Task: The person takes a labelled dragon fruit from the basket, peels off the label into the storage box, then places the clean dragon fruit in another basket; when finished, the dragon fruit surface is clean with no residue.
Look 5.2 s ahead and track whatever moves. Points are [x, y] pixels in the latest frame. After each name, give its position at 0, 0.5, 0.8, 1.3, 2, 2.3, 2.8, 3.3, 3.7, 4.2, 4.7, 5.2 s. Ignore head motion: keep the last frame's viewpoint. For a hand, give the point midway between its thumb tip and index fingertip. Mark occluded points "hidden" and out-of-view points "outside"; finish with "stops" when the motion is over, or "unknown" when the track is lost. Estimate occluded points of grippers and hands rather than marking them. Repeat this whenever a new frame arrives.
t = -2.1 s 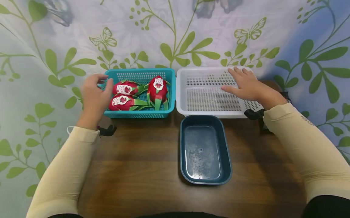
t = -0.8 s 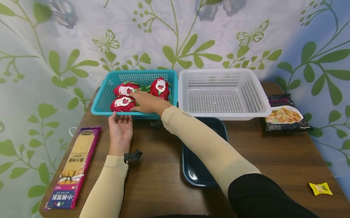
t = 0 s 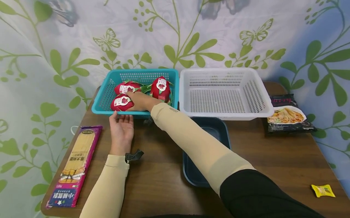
red dragon fruit: [124, 103] [123, 103] [122, 102] [121, 92] [143, 131] [150, 140] [147, 142] [148, 141] [149, 140] [151, 140] [151, 138] [153, 137]
white and red fruit label: [122, 101] [119, 101] [117, 99] [116, 85] [140, 126] [144, 135] [141, 138] [144, 138] [149, 136] [150, 139] [185, 132] [201, 139]
left hand: [119, 112] [119, 111] [119, 111] [120, 112] [121, 113] [119, 113] [124, 114] [145, 134] [152, 139] stops
right hand: [128, 102] [127, 102] [125, 100] [125, 88] [153, 125] [155, 135] [151, 138] [154, 136] [155, 138] [154, 136] [190, 130] [207, 135]

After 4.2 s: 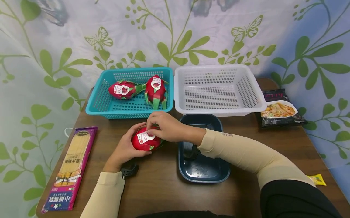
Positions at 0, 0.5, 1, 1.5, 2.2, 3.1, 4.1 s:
red dragon fruit: [147, 139] [147, 137] [148, 135] [148, 136] [148, 135] [136, 132] [204, 96]
white and red fruit label: [145, 137] [180, 129] [197, 135] stops
left hand: [148, 138] [149, 136] [149, 135] [149, 135] [149, 135] [135, 130] [206, 97]
right hand: [150, 135] [185, 127] [202, 131] [219, 112] [245, 108] stops

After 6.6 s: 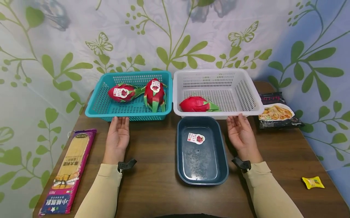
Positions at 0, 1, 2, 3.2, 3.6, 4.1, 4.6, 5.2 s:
red dragon fruit: [155, 93] [155, 93] [150, 90] [145, 92] [141, 88] [137, 84] [137, 130] [141, 146]
white and red fruit label: [155, 87] [155, 87] [149, 84] [142, 87] [139, 83] [134, 77] [135, 128] [139, 144]
right hand: [242, 113] [175, 99] [149, 88] [149, 89] [146, 86] [142, 80] [142, 124] [144, 140]

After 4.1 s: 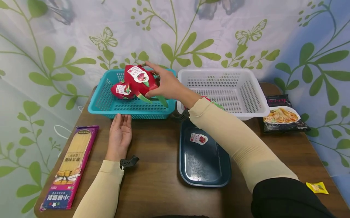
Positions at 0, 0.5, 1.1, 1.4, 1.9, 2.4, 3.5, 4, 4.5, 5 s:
red dragon fruit: [141, 82] [140, 128] [143, 144] [146, 140] [149, 139] stops
white and red fruit label: [138, 74] [137, 126] [141, 142] [143, 138] [147, 137] [147, 137] [181, 133] [199, 154] stops
left hand: [120, 114] [121, 113] [125, 114] [144, 129] [150, 136] stops
right hand: [146, 78] [145, 122] [146, 138] [150, 136] [156, 136] [155, 136] [189, 132] [207, 148] [237, 116] [245, 114]

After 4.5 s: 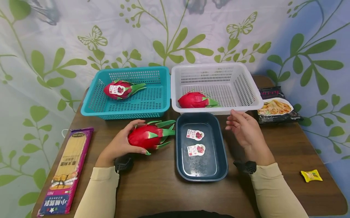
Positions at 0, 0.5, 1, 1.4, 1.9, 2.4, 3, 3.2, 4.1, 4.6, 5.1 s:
red dragon fruit: [145, 137] [145, 137] [136, 138] [154, 97] [196, 77] [199, 82] [196, 83] stops
left hand: [147, 135] [147, 135] [136, 137] [155, 94] [198, 74] [199, 77] [149, 87] [121, 106] [115, 113] stops
right hand: [232, 111] [239, 108] [239, 109] [239, 109] [239, 109] [239, 109] [238, 109] [237, 108] [223, 114] [147, 82] [132, 84]

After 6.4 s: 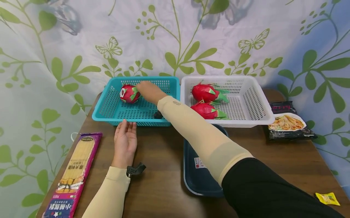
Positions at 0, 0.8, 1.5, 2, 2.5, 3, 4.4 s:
red dragon fruit: [130, 94] [135, 108] [150, 146] [150, 149] [145, 146] [147, 149] [150, 145]
white and red fruit label: [123, 93] [129, 102] [143, 143] [143, 146] [142, 143] [146, 147] [208, 170]
left hand: [125, 121] [125, 121] [126, 122] [142, 137] [148, 144] [151, 146] [152, 145]
right hand: [142, 93] [160, 101] [170, 136] [167, 141] [163, 137] [154, 144] [215, 167]

